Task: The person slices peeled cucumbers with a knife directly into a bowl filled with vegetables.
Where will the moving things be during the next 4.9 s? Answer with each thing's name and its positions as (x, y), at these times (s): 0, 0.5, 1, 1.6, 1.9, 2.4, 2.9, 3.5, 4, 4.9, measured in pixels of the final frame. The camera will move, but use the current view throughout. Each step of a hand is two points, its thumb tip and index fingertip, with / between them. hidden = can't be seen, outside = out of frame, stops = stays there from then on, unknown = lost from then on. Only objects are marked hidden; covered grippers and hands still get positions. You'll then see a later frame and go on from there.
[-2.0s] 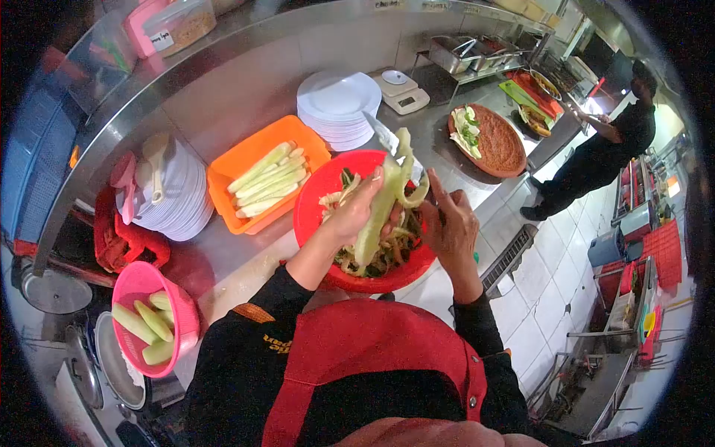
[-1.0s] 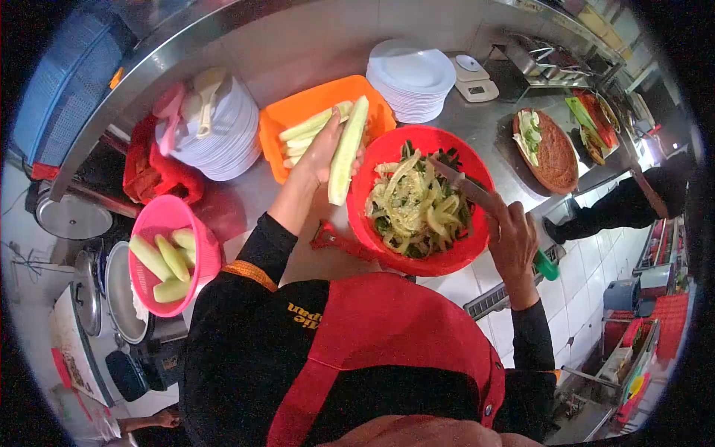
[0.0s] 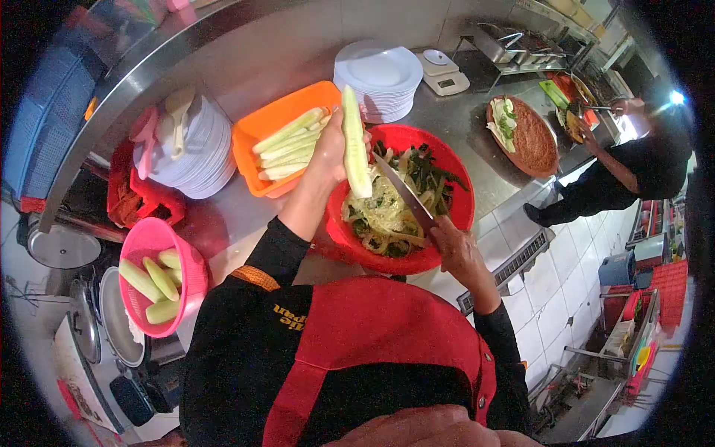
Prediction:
green-handled knife: (418, 209) (419, 217) (439, 221) (460, 196) (452, 193) (409, 181) (367, 176) (401, 189) (432, 201) (450, 244)
peeled cucumber spear: (355, 142) (357, 146) (311, 136) hidden hidden hidden hidden hidden hidden hidden
peeled cucumber: (140, 280) (140, 280) (140, 280) (140, 280) (140, 280) (140, 280) (140, 278) (131, 274) (220, 199) (415, 145)
left hand: (338, 107)/(366, 110) (345, 108)/(374, 115) (324, 107)/(328, 113) (398, 207)/(408, 195) (419, 225)/(425, 204) (216, 224)/(211, 218) (148, 279)/(141, 288) (129, 266)/(119, 257) (189, 193)/(182, 159) (392, 95)/(399, 102)
right hand: (435, 235)/(434, 227) (437, 237)/(436, 234) (449, 239)/(448, 224) (459, 225)/(458, 208) (451, 217)/(450, 207) (419, 213)/(421, 197) (379, 215)/(384, 207) (405, 222)/(411, 210) (431, 230)/(437, 205) (445, 272)/(455, 251)

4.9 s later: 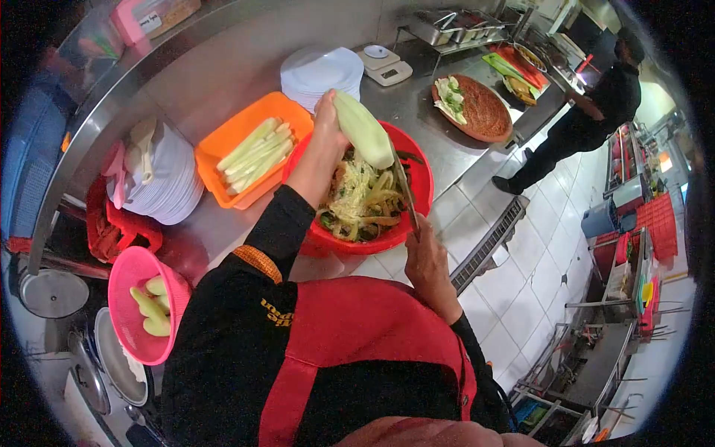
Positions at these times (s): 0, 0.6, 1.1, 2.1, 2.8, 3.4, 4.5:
green-handled knife: (410, 207) (393, 200) (386, 184) (372, 177) (347, 150) (310, 138) (327, 105)
peeled cucumber: (363, 131) (355, 130) (357, 132) (358, 133) (361, 141) (345, 168) (360, 161)
left hand: (334, 90)/(341, 94) (326, 88)/(329, 92) (328, 83)/(330, 87) (320, 76)/(332, 80) (314, 53)/(341, 60) (311, 76)/(337, 83) (305, 102)/(346, 92)
right hand: (412, 236)/(415, 212) (404, 235)/(400, 208) (395, 210)/(396, 195) (376, 184)/(372, 156) (369, 189)/(376, 158) (352, 166)/(354, 143) (370, 141)/(377, 129)

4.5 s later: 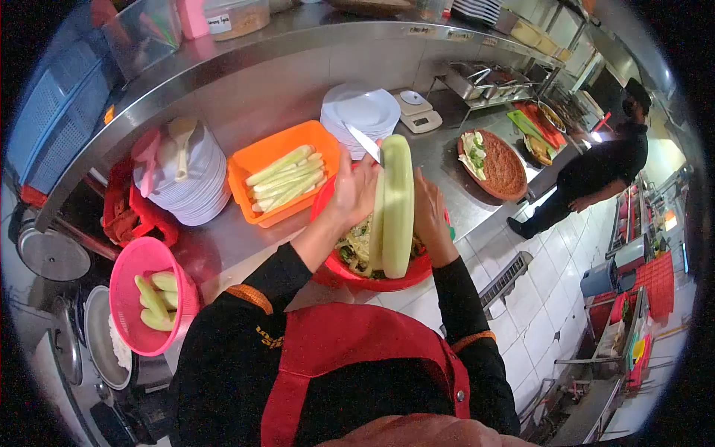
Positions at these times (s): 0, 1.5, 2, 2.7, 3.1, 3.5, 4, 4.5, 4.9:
green-handled knife: (369, 148) (391, 211) (380, 209) (278, 269) (280, 272) (340, 231) (395, 229) (390, 205) (390, 207)
peeled cucumber: (393, 207) (371, 228) (336, 233) (251, 293) (244, 290) (290, 193) (367, 164) (387, 164) (382, 172)
peeled cucumber half: hidden hidden (355, 230) (243, 291) (272, 261) stops
left hand: (355, 144)/(391, 141) (369, 200)/(375, 209) (342, 213)/(348, 212) (255, 281)/(248, 271) (244, 276)/(238, 271) (252, 178)/(289, 171) (335, 135)/(372, 137) (350, 118)/(391, 124) (349, 109)/(359, 103)
right hand: (402, 188)/(410, 179) (371, 229)/(376, 209) (370, 226)/(366, 221) (266, 282)/(282, 286) (277, 281)/(282, 281) (350, 260)/(348, 239) (402, 262)/(405, 245) (410, 234)/(413, 217) (412, 238)/(413, 224)

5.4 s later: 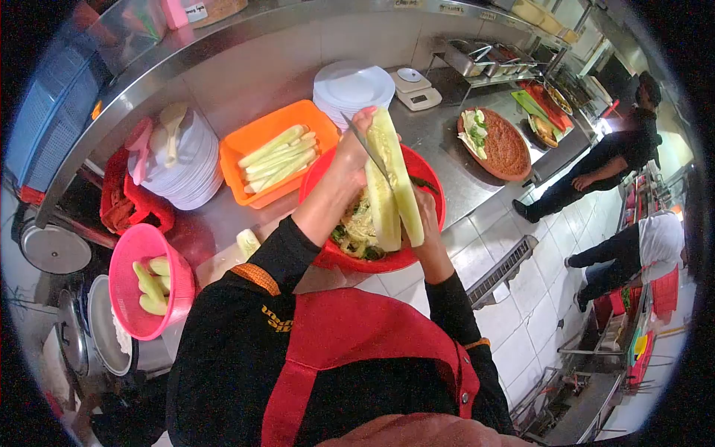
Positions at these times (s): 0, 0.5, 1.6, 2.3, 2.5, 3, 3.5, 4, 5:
green-handled knife: (375, 159) (382, 132) (392, 194) (368, 194) (367, 195) (384, 190) (402, 196) (347, 174) (373, 186)
peeled cucumber: (393, 179) (409, 207) (247, 255) (230, 257) (252, 227) (316, 196) (333, 194) (306, 204) (327, 194)
peeled cucumber quarter: hidden hidden (241, 262) (246, 276) stops
left hand: (371, 113)/(377, 109) (388, 140)/(403, 141) (260, 252)/(250, 231) (211, 237)/(232, 242) (234, 207)/(256, 208) (304, 170)/(330, 177) (322, 174)/(336, 173) (285, 190)/(313, 188) (314, 175)/(334, 175)
right hand: (391, 203)/(393, 180) (396, 175)/(401, 151) (399, 206)/(393, 197) (380, 217)/(378, 207) (375, 218)/(374, 202) (389, 209)/(397, 217) (401, 208)/(401, 204) (357, 193)/(355, 191) (365, 193)/(362, 186)

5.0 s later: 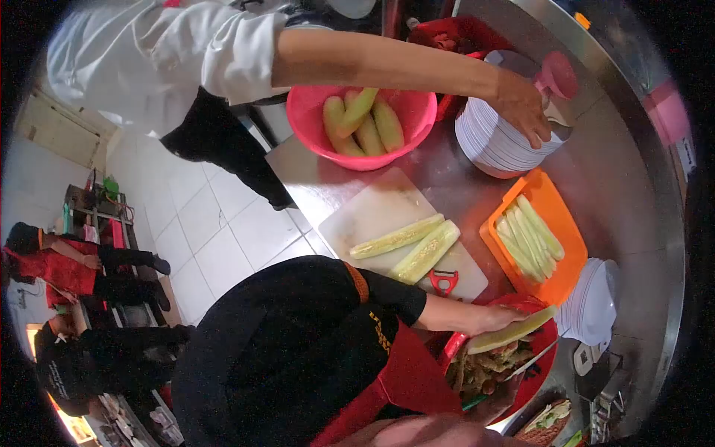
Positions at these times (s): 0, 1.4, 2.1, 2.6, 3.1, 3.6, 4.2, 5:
green-handled knife: (516, 373) (533, 375) (544, 368) (538, 373) (517, 378) outside outside (517, 397)
peeled cucumber: (511, 331) (506, 341) (506, 343) (505, 341) (508, 337) (506, 342) (506, 343) (523, 353)
left hand: (529, 315)/(528, 336) (525, 326)/(524, 336) (522, 335)/(519, 344) (526, 330)/(520, 341) (530, 320)/(522, 346) (527, 331)/(512, 345) (526, 332)/(514, 345) (543, 335)/(530, 359)
right hand: (510, 368)/(516, 359) (516, 328)/(521, 322) (521, 317)/(527, 310) (523, 323)/(528, 317) (517, 372)/(527, 366) outside outside (504, 405)/(511, 400)

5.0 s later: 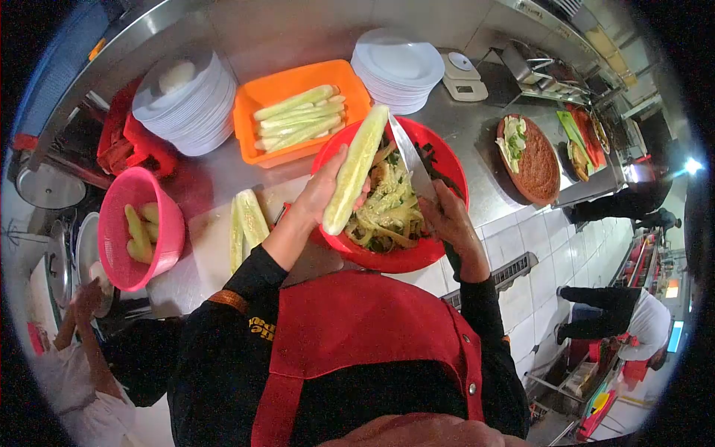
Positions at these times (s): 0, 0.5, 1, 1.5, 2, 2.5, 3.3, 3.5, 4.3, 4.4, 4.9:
green-handled knife: (422, 184) (437, 187) (432, 193) (434, 189) (418, 206) (427, 198) (405, 221) (420, 224) (406, 189) (404, 187) (399, 186)
peeled cucumber: (355, 170) (367, 165) (377, 159) (378, 153) (379, 140) (387, 138) (381, 127) (363, 116) (369, 111) (365, 112) (358, 121)
left hand: (341, 144)/(370, 163) (359, 139)/(383, 165) (368, 133)/(392, 157) (370, 126)/(391, 150) (372, 113)/(392, 136) (383, 111)/(399, 137) (370, 98)/(394, 120) (350, 91)/(383, 107) (345, 93)/(380, 94) (343, 95)/(377, 95) (333, 107)/(370, 106)
right hand: (423, 202)/(424, 191) (436, 207)/(439, 198) (433, 219)/(435, 213) (437, 216)/(439, 206) (425, 233)/(427, 222) (433, 225)/(435, 214) (425, 255)/(419, 239) (432, 257)/(431, 232) (416, 222)/(419, 211) (413, 217)/(417, 213) (409, 209)/(412, 208)

